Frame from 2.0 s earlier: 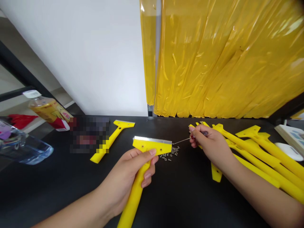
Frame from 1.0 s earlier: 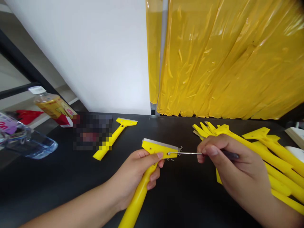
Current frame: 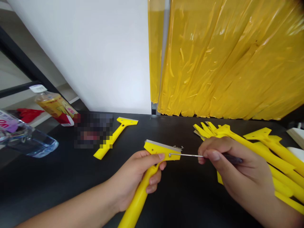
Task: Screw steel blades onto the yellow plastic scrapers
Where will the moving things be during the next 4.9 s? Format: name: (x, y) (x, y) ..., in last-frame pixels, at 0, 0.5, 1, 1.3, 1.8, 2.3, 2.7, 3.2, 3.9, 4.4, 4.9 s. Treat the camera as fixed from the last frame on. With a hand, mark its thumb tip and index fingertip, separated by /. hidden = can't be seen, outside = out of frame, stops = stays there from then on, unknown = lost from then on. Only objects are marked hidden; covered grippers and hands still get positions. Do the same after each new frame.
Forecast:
yellow plastic scraper with blade: (147, 179) (147, 179) (147, 179) (146, 178) (146, 178) (146, 178) (146, 179) (146, 179) (156, 169) (142, 152) (139, 146)
small screwdriver with dark red handle: (203, 156) (204, 157) (203, 161) (203, 162) (206, 163) (207, 163) (206, 163) (206, 164) (202, 185) (193, 159) (183, 158)
small silver screw: (170, 155) (170, 154) (169, 156) (169, 155) (170, 156) (170, 156) (170, 156) (171, 157) (175, 165) (160, 142) hidden
left hand: (166, 155)/(163, 168) (166, 154)/(163, 168) (165, 154)/(162, 168) (164, 154)/(162, 167) (165, 153)/(162, 168) (166, 153)/(163, 169) (165, 153)/(163, 169) (166, 154)/(163, 171) (174, 163)/(163, 180) (157, 145)/(147, 173) (149, 143)/(155, 134)
right hand: (204, 154)/(208, 162) (205, 156)/(207, 163) (204, 164)/(205, 170) (205, 164)/(205, 171) (207, 164)/(208, 171) (208, 164)/(211, 171) (209, 163)/(210, 169) (208, 165)/(208, 171) (206, 207)/(207, 206) (198, 171)/(194, 162) (185, 165)/(186, 169)

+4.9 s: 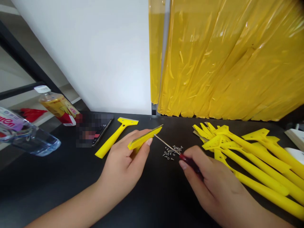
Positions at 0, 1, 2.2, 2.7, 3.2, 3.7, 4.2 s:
yellow plastic scraper with blade: (140, 144) (141, 143) (142, 142) (142, 145) (140, 149) (135, 133) (147, 164)
small screwdriver with dark red handle: (182, 157) (179, 151) (177, 151) (180, 152) (180, 158) (195, 144) (211, 142)
left hand: (149, 142)/(155, 134) (150, 141)/(155, 133) (150, 142)/(155, 134) (151, 143)/(156, 134) (152, 147)/(156, 136) (147, 133)/(149, 143) (158, 140)/(158, 140)
right hand: (184, 164)/(185, 167) (184, 155)/(182, 160) (180, 153)/(179, 159) (181, 154)/(180, 166) (179, 163)/(180, 171) (197, 145)/(193, 144) (212, 128)/(206, 135)

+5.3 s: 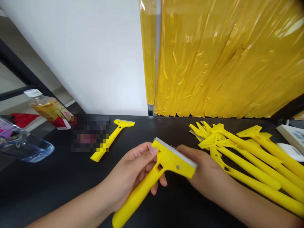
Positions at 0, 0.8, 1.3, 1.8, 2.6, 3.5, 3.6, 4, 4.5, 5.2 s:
yellow plastic scraper with blade: (152, 178) (155, 185) (155, 183) (147, 172) (141, 163) (143, 161) (144, 161) (142, 162) (147, 170) (149, 177)
small screwdriver with dark red handle: hidden (187, 166) (184, 154) (194, 136) (178, 146) (187, 138) (187, 138) (187, 139) (194, 150) (190, 156)
small silver screw: (178, 167) (184, 182) (183, 179) (172, 158) (164, 143) (166, 146) (166, 146) (162, 142) (170, 155) (175, 164)
small silver screw: hidden hidden hidden hidden hidden hidden hidden (174, 145) (164, 149) (159, 151)
left hand: (157, 147)/(162, 157) (168, 158)/(167, 163) (168, 160)/(171, 161) (158, 147)/(161, 151) (149, 137)/(147, 142) (151, 140)/(151, 145) (151, 139)/(151, 145) (149, 139)/(148, 141) (155, 145)/(157, 149) (160, 149)/(164, 156)
right hand: (176, 161)/(174, 165) (177, 152)/(168, 162) (174, 162)/(172, 165) (188, 135)/(181, 144) (179, 144)/(176, 146) (187, 135)/(186, 138) (187, 135)/(186, 138) (188, 135)/(186, 137) (196, 151)/(192, 148) (193, 161)/(187, 156)

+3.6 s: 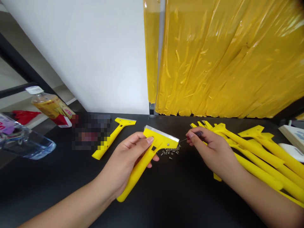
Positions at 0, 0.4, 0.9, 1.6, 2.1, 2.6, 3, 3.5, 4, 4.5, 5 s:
yellow plastic scraper with blade: (146, 160) (144, 160) (149, 169) (151, 175) stops
small screwdriver with dark red handle: (189, 137) (189, 138) (197, 149) (193, 155) (193, 163) (185, 163) (184, 170) (183, 168) stops
small silver screw: (168, 144) (164, 140) (172, 154) (177, 163) (177, 164) (178, 167) hidden hidden hidden hidden hidden
small silver screw: hidden (176, 144) (166, 148) (162, 149) (163, 151) (165, 154) stops
left hand: (153, 138)/(153, 143) (151, 137)/(150, 139) (157, 144)/(159, 147) (162, 148)/(166, 155) (163, 149)/(167, 156) (166, 152)/(171, 157) (168, 154)/(168, 165) (166, 153)/(171, 160) stops
right hand: (189, 134)/(187, 137) (190, 134)/(188, 137) (199, 150)/(195, 146) (196, 160)/(190, 155) (194, 169)/(188, 166) (192, 174)/(186, 172) (196, 182)/(183, 181) (197, 183)/(189, 175) (200, 179)/(192, 179) (204, 183)/(193, 193) (203, 181)/(189, 191)

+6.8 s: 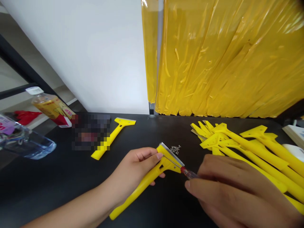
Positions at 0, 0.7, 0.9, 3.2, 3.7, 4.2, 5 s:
yellow plastic scraper with blade: (150, 178) (149, 177) (150, 177) (122, 147) stops
yellow plastic scraper handle: hidden hidden hidden hidden (216, 148) (155, 176) (162, 188)
right hand: (203, 185)/(189, 196) (197, 176)/(191, 181) (198, 177)/(184, 180) unknown

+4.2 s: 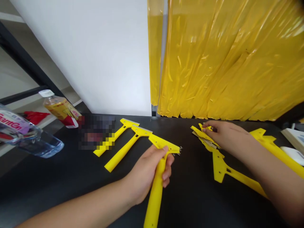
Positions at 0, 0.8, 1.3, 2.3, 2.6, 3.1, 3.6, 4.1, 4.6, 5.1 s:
small screwdriver with dark red handle: hidden hidden hidden hidden hidden hidden (197, 160) (195, 159) (202, 154) (209, 149)
yellow plastic scraper handle: (159, 174) (166, 185) (167, 187) (167, 187) (165, 181) (164, 182) (162, 184) stops
steel blade: hidden hidden (199, 132) (201, 131) (189, 143) (183, 155) (180, 160) (177, 159) stops
yellow plastic clamp plate: (203, 134) (206, 135) (202, 160) (202, 160) (202, 160) hidden hidden hidden (198, 157) (191, 159)
left hand: (168, 147)/(169, 157) (180, 167)/(180, 170) (184, 168)/(184, 177) (184, 167)/(183, 172) (177, 153)/(180, 161) (180, 158)/(183, 161) (183, 160)/(179, 165) (181, 158)/(177, 164) (180, 158)/(177, 165) (178, 157)/(178, 163)
right hand: (203, 129)/(204, 129) (201, 130)/(202, 135) (203, 135)/(204, 135) (203, 131)/(205, 131) (192, 142)/(194, 149) (184, 156)/(191, 164) (181, 162)/(188, 168) (179, 163)/(185, 169) (202, 153)/(200, 149) (189, 154)/(194, 159)

